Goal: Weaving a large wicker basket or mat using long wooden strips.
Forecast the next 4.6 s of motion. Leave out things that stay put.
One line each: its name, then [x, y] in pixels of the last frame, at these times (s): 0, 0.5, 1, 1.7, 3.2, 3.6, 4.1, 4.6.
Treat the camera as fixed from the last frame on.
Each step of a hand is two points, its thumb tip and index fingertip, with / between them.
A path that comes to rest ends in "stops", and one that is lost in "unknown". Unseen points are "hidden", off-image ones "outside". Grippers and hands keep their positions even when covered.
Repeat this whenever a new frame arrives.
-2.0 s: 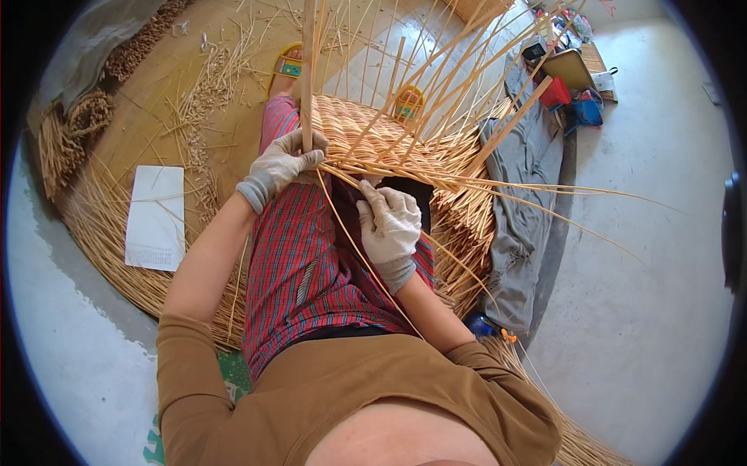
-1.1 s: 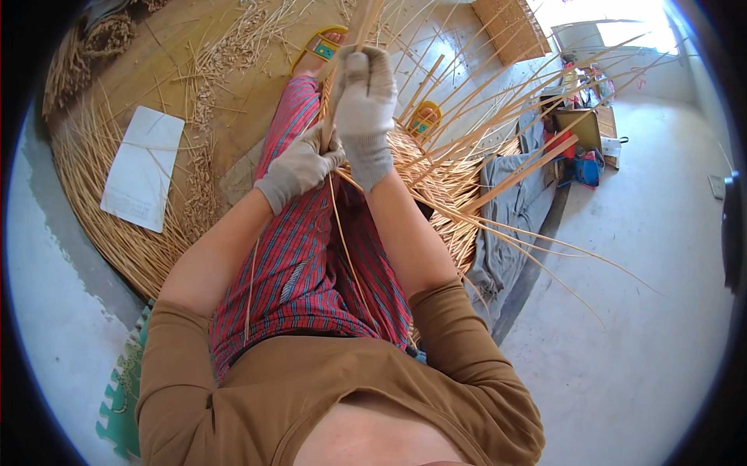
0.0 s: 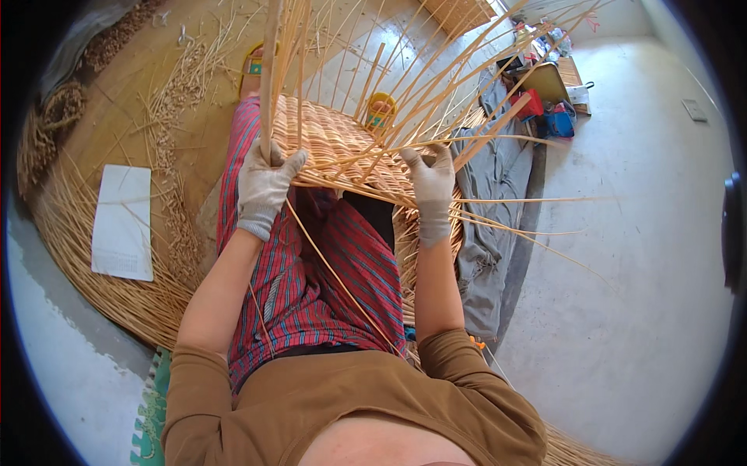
unfinished wicker basket with upright stakes: [338, 146] [325, 143] [329, 146] [326, 142] [322, 149] [331, 151] [360, 155] [356, 157]
left hand: [303, 152]/[279, 158] [299, 143]/[275, 152] [291, 163]/[305, 125] [308, 178]/[333, 155] [304, 178]/[339, 151] [303, 159]/[353, 134] [324, 168]/[339, 127] [303, 171]/[330, 122]
right hand: [404, 148]/[425, 138] [355, 77]/[351, 70] [289, 55]/[277, 67] [384, 130]/[394, 124] [310, 41]/[306, 50] [372, 158]/[384, 153] [382, 198]/[385, 193] [340, 237]/[330, 225]

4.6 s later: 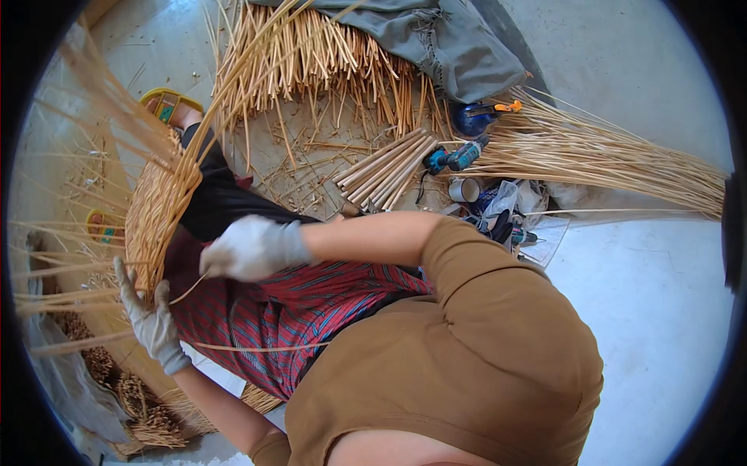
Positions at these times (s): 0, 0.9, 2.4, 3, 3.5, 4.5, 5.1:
unfinished wicker basket with upright stakes: [158, 210] [151, 210] [143, 237] [139, 249] [140, 251] [145, 259] [148, 254]
long thin wicker strip: hidden [383, 166] [211, 107] hidden hidden hidden hidden
left hand: [160, 282]/[117, 259] [158, 299]/[113, 277] [170, 269]/[155, 242] [166, 256]/[153, 244] [161, 253]/[151, 242] [176, 227]/[165, 212] [170, 221]/[154, 206]
right hand: [219, 275]/[209, 273] [372, 187]/[368, 192] [221, 64]/[224, 34] [233, 90]/[244, 86] [87, 168]/[66, 168] [133, 205]/[141, 185] [202, 227]/[195, 190]

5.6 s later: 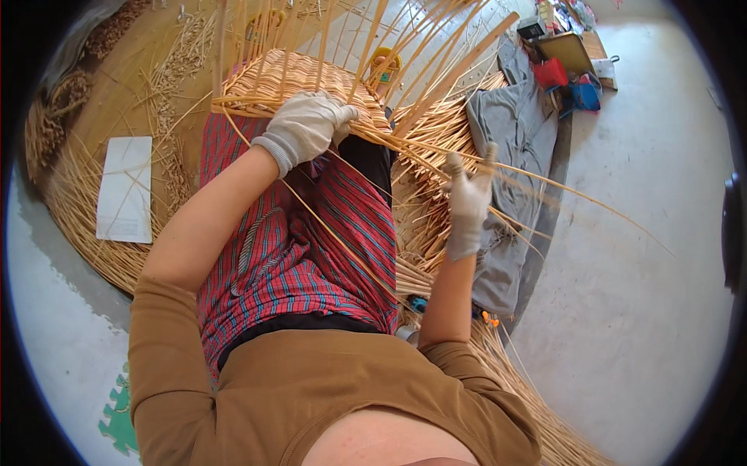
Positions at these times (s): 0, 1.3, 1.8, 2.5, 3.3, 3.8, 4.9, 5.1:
unfinished wicker basket with upright stakes: [306, 93] [321, 92] [312, 87] [310, 92] [329, 91] [330, 90] [301, 89] [306, 97]
left hand: [343, 123]/[351, 117] [372, 143]/[375, 125] [353, 146]/[372, 111] [345, 129]/[352, 119] [394, 121]/[374, 125] [371, 150]/[373, 117] [186, 130]/[184, 119] [194, 116]/[191, 102]
right hand: [457, 152]/[491, 145] [397, 160]/[381, 170] [425, 105]/[442, 83] [375, 144]/[384, 137] [387, 152]/[383, 145] [369, 114]/[403, 64] [325, 131]/[325, 116] [296, 135]/[303, 109]

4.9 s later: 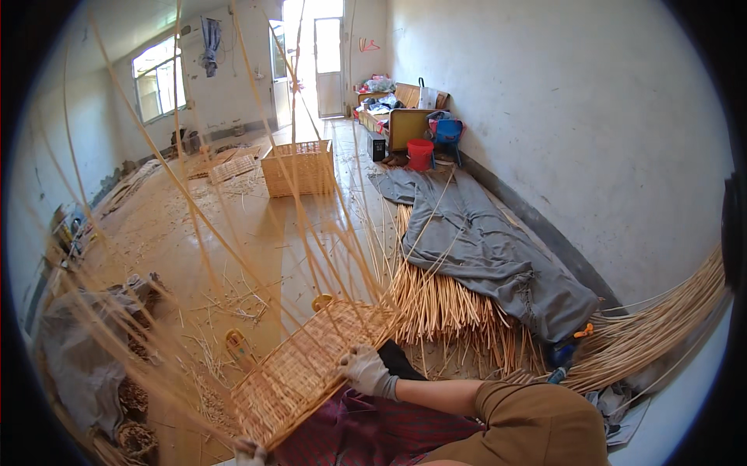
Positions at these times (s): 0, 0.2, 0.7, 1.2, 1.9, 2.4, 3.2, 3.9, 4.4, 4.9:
left hand: [261, 442]/[254, 437] [260, 431]/[249, 425] [268, 428]/[260, 426] [272, 421]/[263, 423] [275, 408]/[263, 421] [276, 407]/[261, 416] [273, 409]/[259, 418] [285, 409]/[285, 393] [284, 402]/[284, 389] [298, 410]/[283, 393]
right hand: [344, 383]/[335, 375] [329, 401]/[318, 386] [286, 385]/[283, 369] [288, 394]/[276, 383] [312, 400]/[318, 395] [259, 369]/[234, 349] [295, 426]/[277, 386] [299, 394]/[274, 382] [238, 355]/[217, 341] [286, 379]/[288, 373]

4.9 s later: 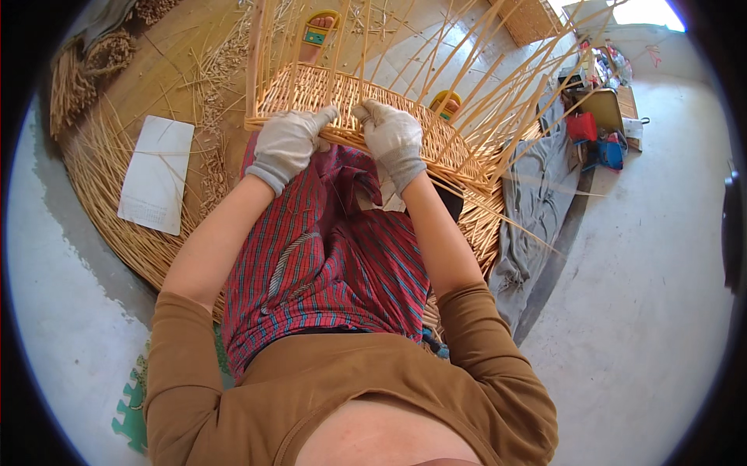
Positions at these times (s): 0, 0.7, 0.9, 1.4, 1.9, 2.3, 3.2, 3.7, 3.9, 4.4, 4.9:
unfinished wicker basket with upright stakes: [368, 116] [368, 122] [366, 116] [370, 122] [369, 120] [366, 124] [368, 117] [383, 130] [382, 127] [371, 128] [389, 124]
left hand: [323, 143]/[333, 114] [349, 148]/[361, 129] [359, 141]/[368, 122] [353, 122]/[351, 118] [368, 146]/[383, 131] [361, 143]/[378, 134] [382, 155]/[404, 144] [375, 152]/[383, 145] [374, 160]/[396, 127] [393, 169]/[405, 157] [412, 166]/[434, 147]
right hand: [359, 109]/[364, 105] [413, 169]/[393, 174] [458, 135]/[450, 130] [375, 72]/[394, 33] [402, 51]/[373, 62] [395, 68]/[388, 67] [401, 76]/[403, 82] [420, 158]/[431, 149] [443, 103]/[463, 85] [416, 86]/[393, 105] [470, 160]/[484, 148]

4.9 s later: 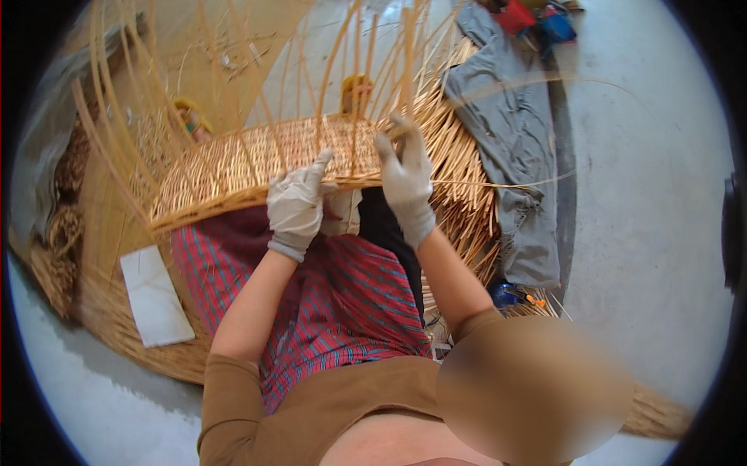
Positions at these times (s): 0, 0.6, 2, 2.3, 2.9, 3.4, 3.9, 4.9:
unfinished wicker basket with upright stakes: [274, 165] [270, 179] [323, 164] [319, 167] [267, 179] stops
long flexible wicker strip: hidden hidden hidden [434, 268] [501, 275] [479, 235] [478, 312] [449, 325]
left hand: [325, 185]/[330, 155] [346, 197]/[348, 176] [316, 197]/[325, 173] [320, 197]/[329, 172] [348, 219]/[346, 216] [356, 239]/[350, 233] [356, 240]/[353, 235] [337, 242]/[344, 238]
right hand: [370, 145]/[379, 121] [318, 112]/[320, 114] [456, 257]/[461, 255] [424, 290]/[425, 291] [381, 267]/[386, 265] [398, 215]/[408, 211] [379, 247]/[383, 248] [343, 262]/[343, 261]

